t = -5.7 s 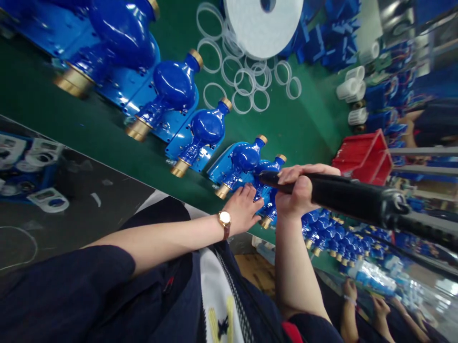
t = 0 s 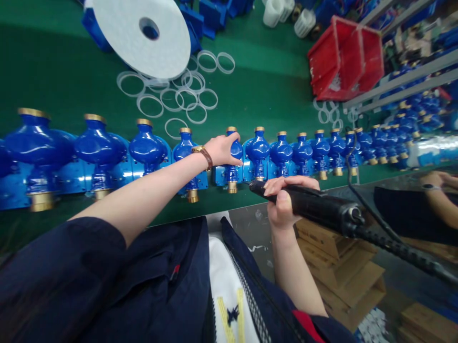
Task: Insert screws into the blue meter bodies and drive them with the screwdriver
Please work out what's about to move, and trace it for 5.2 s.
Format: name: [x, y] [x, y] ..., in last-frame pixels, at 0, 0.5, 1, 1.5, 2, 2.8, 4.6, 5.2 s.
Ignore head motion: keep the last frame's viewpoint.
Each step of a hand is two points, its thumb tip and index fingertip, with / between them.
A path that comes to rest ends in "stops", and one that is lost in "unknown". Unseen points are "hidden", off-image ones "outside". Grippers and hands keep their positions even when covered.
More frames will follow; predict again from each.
black electric screwdriver: [311, 204] [304, 191] [331, 243] [276, 212] [277, 211] [273, 199] hidden [360, 192]
left hand: [243, 164]/[238, 142] [244, 164]/[239, 142] [245, 163]/[239, 141] [246, 163]/[241, 141] [246, 164]/[241, 141] [244, 164]/[238, 142] [268, 159]/[259, 140] [264, 158]/[253, 137]
right hand: [280, 190]/[293, 183] [272, 179]/[283, 175] [282, 217]/[296, 202] [240, 201]/[252, 189] [241, 200]/[252, 188] [243, 193]/[253, 183] unknown

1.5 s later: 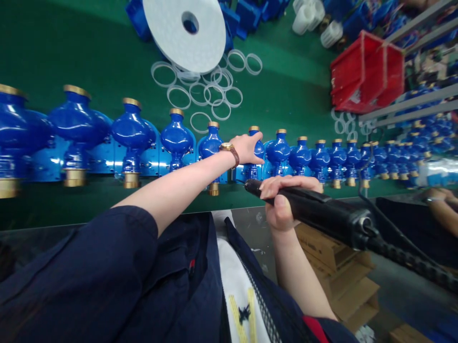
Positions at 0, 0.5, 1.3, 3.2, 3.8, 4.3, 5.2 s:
black electric screwdriver: [315, 210] [319, 208] [309, 197] hidden [385, 202] [386, 204] [388, 209]
left hand: [264, 163]/[260, 141] [265, 164]/[261, 141] [263, 164]/[257, 141] [285, 161]/[278, 142] [281, 160]/[272, 138] [283, 162]/[274, 140] [309, 161]/[307, 142]

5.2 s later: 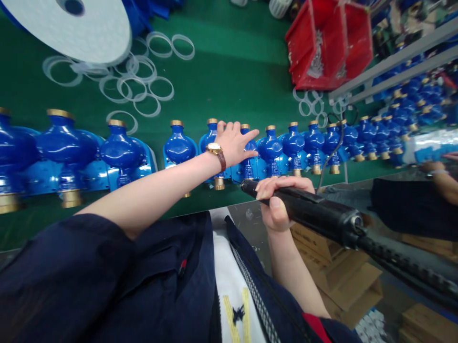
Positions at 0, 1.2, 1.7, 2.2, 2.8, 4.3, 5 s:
black electric screwdriver: [309, 210] [329, 205] [352, 197] [362, 206] [338, 196] [345, 194] [428, 214]
left hand: [258, 153]/[256, 131] [262, 154]/[248, 142] [259, 154]/[245, 139] [259, 154]/[245, 140] [257, 154]/[246, 140] [283, 158]/[276, 140] [280, 158]/[271, 139]
right hand: [269, 196]/[282, 186] [288, 192]/[298, 180] [315, 186]/[326, 177] [320, 193]/[330, 183] [297, 184]/[304, 178] [300, 184]/[310, 175] [369, 191]/[377, 181]

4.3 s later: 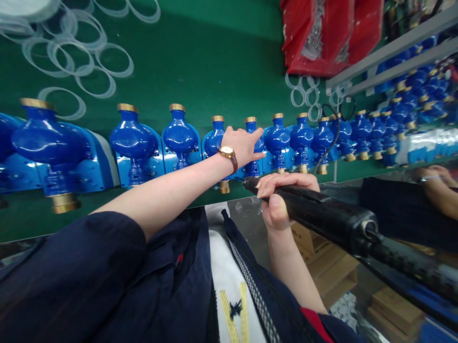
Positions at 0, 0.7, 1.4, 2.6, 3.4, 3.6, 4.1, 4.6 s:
black electric screwdriver: [318, 212] [416, 250] [376, 217] [371, 201] [352, 202] [344, 195] [390, 199] [375, 199]
left hand: [266, 155]/[260, 134] [263, 155]/[255, 133] [260, 155]/[251, 132] [262, 156]/[253, 135] [262, 157]/[253, 135] [261, 156]/[253, 133] [263, 153]/[257, 126] [290, 147]/[281, 128]
right hand: [269, 194]/[282, 184] [347, 212]/[359, 199] [335, 196]/[345, 189] [322, 187]/[335, 177] [307, 188]/[319, 180] [301, 186]/[313, 178] [335, 191]/[350, 177] [326, 187]/[338, 175]

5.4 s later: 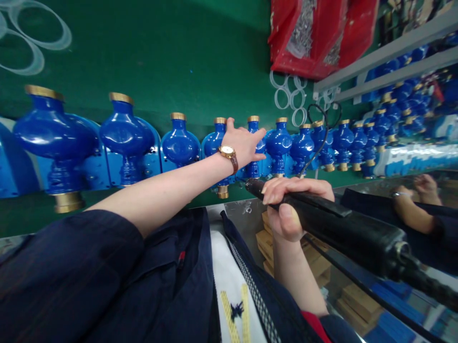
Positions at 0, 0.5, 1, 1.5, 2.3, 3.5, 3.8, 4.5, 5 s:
black electric screwdriver: [333, 224] [327, 229] [309, 226] [416, 263] [372, 217] [370, 212] [358, 208] [374, 212] [376, 212]
left hand: [266, 157]/[262, 133] [268, 155]/[264, 132] [266, 156]/[264, 133] [264, 157]/[257, 132] [262, 155]/[254, 129] [263, 157]/[256, 133] [264, 156]/[256, 133] [284, 153]/[284, 132] [289, 154]/[285, 129]
right hand: [281, 206]/[293, 192] [279, 209]/[293, 194] [260, 205]/[275, 195] [349, 224]/[358, 210] [331, 200]/[344, 190] [324, 194]/[337, 187] [313, 192]/[326, 185] [334, 195]/[348, 186] [328, 197]/[341, 187]

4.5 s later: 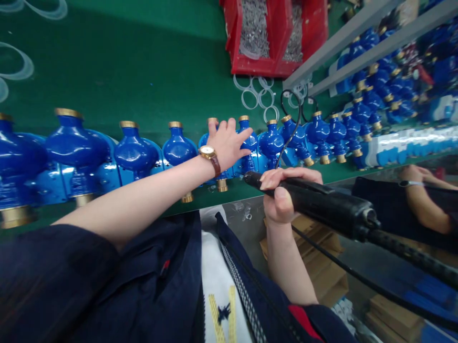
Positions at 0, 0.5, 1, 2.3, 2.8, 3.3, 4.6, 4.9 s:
black electric screwdriver: [318, 200] [319, 200] [308, 200] [363, 190] [360, 196] [349, 197] [345, 185] [340, 187]
right hand: [278, 187]/[294, 175] [273, 189]/[287, 177] [259, 183]/[271, 176] [322, 181]/[333, 171] [312, 185]/[323, 176] [302, 184]/[314, 175] [300, 176]/[312, 167] [297, 175]/[308, 167]

